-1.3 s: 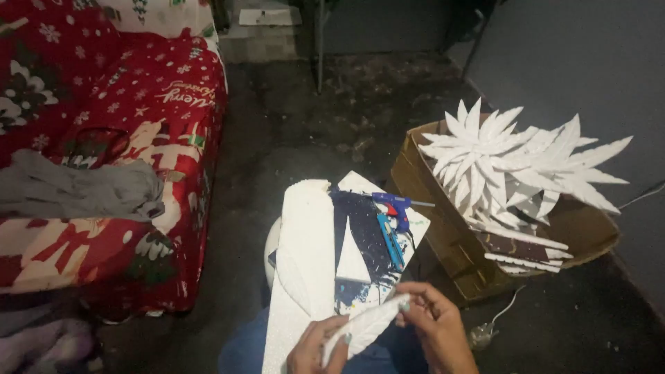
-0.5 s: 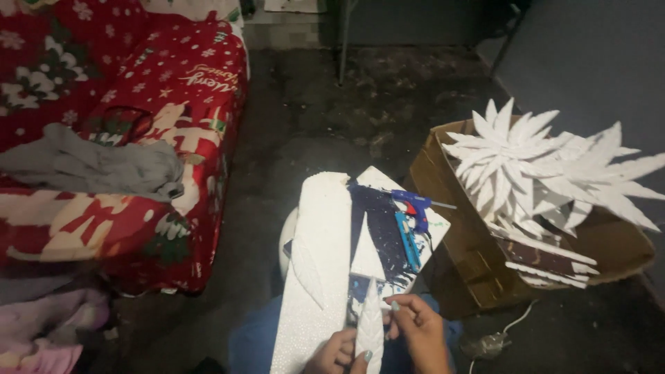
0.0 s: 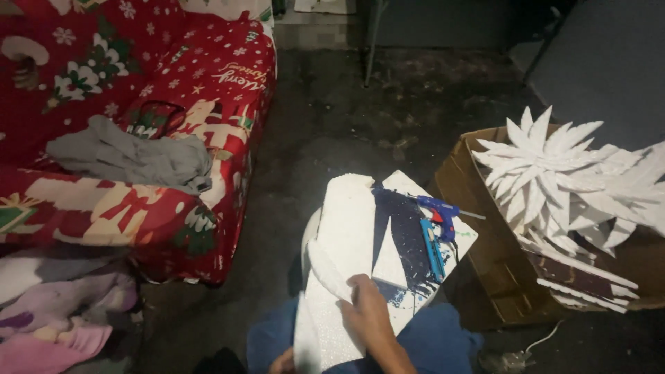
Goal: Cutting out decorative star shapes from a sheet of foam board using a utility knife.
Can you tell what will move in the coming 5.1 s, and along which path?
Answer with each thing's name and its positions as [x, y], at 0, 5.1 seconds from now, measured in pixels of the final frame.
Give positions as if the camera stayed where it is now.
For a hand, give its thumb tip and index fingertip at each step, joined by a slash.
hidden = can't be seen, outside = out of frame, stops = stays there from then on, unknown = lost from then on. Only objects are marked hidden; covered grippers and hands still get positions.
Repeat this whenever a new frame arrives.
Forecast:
blue utility knife: [432, 248] [415, 267]
small white foam leaf: [306, 338] [334, 223]
long white foam leaf: [329, 272] [321, 330]
left hand: [337, 351]/[349, 343] [327, 343]/[330, 332]
right hand: [337, 304]/[349, 284] [406, 290]/[421, 267]

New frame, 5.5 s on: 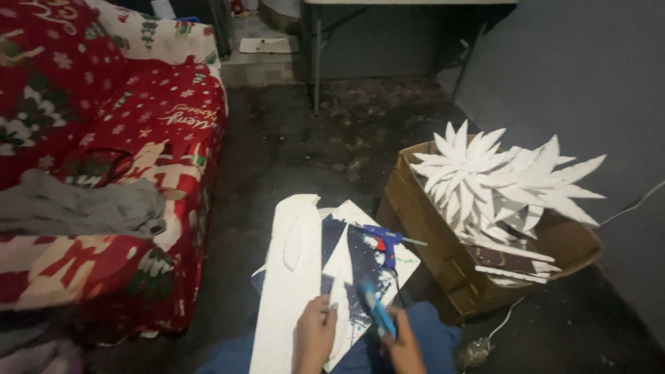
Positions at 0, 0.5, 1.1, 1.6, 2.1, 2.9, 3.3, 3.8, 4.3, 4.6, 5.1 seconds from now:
blue utility knife: [380, 315] [380, 299] [388, 324] [387, 314] [386, 302] [368, 304] [365, 305] [370, 313] [364, 307] [362, 306] [363, 311]
long white foam leaf: [339, 310] [334, 316] [345, 294] [353, 297] stops
left hand: [333, 310]/[331, 301] [328, 311]/[323, 297] [344, 297]/[323, 275] [348, 309]/[346, 280] [358, 307]/[347, 283] [351, 305]/[347, 283] stops
right hand: [383, 336]/[383, 313] [387, 319]/[386, 305] [392, 340]/[391, 328] [386, 334]/[390, 310] [394, 318]/[388, 310] [382, 324]/[375, 298] [380, 326]/[372, 299] [383, 336]/[375, 308] [376, 341]/[370, 302] [373, 343]/[364, 303] [374, 352]/[366, 312]

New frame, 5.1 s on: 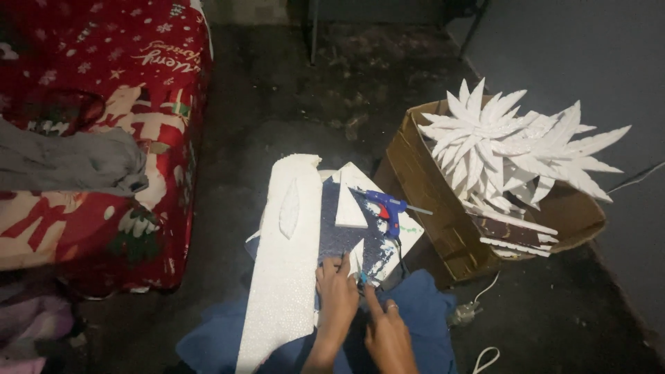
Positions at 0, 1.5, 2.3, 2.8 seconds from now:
blue utility knife: [363, 280] [410, 304] [411, 295] [324, 231]
long white foam leaf: [355, 263] [370, 277] [362, 262] [358, 253]
left hand: [350, 274]/[348, 251] [369, 249]/[366, 257] [369, 240]/[373, 242] [311, 278]/[307, 274]
right hand: [373, 321]/[366, 282] [420, 316]/[422, 292] [421, 313]/[424, 288] [336, 251]/[337, 227]

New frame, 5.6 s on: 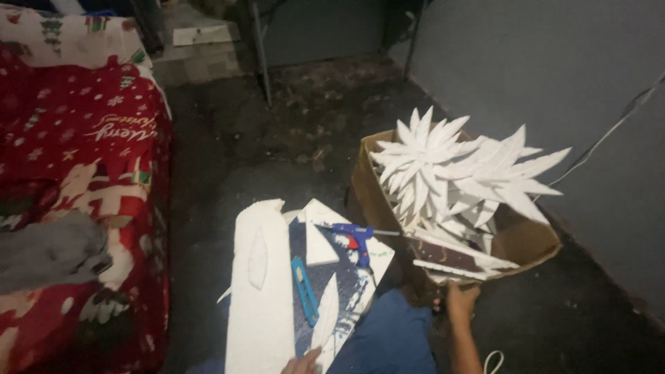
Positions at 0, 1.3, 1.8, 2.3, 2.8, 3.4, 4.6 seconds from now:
blue utility knife: [304, 291] [304, 291] [304, 302] [312, 289] [399, 314] [346, 282] [328, 267]
long white foam leaf: [326, 315] [247, 268] [246, 289] stops
white foam triangle: [319, 245] [319, 245] [319, 245] [320, 252] [317, 243] [326, 282] [321, 275]
left hand: [316, 366]/[321, 347] [261, 276]/[239, 261] [302, 247]/[307, 236] [302, 235]/[302, 229] [331, 254]/[303, 229] [325, 296]/[310, 273] [317, 283]/[309, 263]
right hand: [450, 279]/[473, 285] [397, 322]/[392, 309] [302, 312]/[310, 285] [314, 308]/[310, 293] [384, 326]/[383, 313] [363, 308]/[350, 277] [340, 294]/[330, 262]

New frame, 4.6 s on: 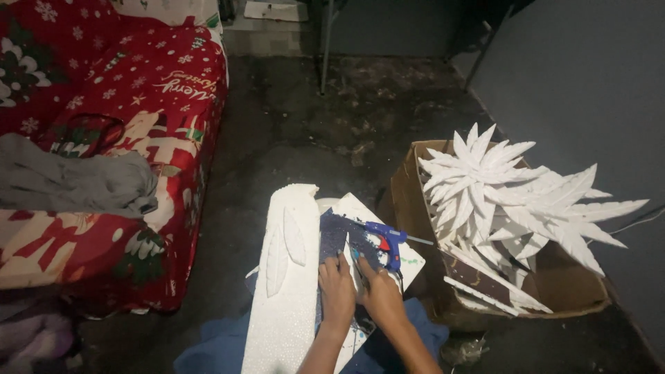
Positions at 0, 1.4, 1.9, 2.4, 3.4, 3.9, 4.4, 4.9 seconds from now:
blue utility knife: [357, 261] [362, 270] [383, 280] [405, 247] [504, 247] [495, 274] [394, 335] [395, 335]
white foam triangle: [350, 266] [352, 270] [355, 272] [373, 278] [370, 293] [365, 277] stops
left hand: [344, 273]/[341, 252] [343, 271]/[341, 252] [340, 275]/[341, 251] [377, 293]/[364, 258] [369, 285]/[366, 263] [357, 276]/[357, 266] [357, 284]/[356, 277] [358, 284]/[360, 283]
right hand: [365, 289]/[361, 256] [376, 298]/[366, 268] [396, 309]/[389, 276] [385, 257]/[390, 260] [479, 260]/[489, 262] [489, 288]/[494, 279] [394, 327]/[390, 308] [395, 324]/[391, 307]

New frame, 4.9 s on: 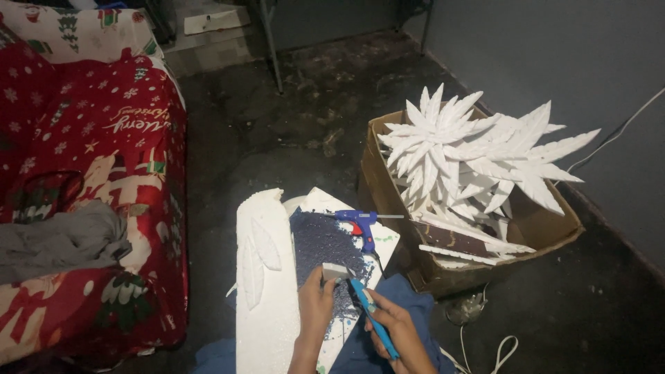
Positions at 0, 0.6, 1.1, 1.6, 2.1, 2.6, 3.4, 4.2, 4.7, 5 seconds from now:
blue utility knife: [373, 318] [373, 313] [375, 322] [372, 314] [369, 314] [368, 315] [361, 310] [362, 316] [373, 294] [380, 286]
right hand: [371, 307]/[369, 291] [370, 304]/[364, 286] [372, 313]/[367, 294] [369, 307]/[361, 288] [367, 304]/[361, 287] [364, 306]/[357, 290] [356, 299]/[347, 282] [361, 307]/[355, 290] [370, 287]/[365, 267] [384, 302]/[382, 272]

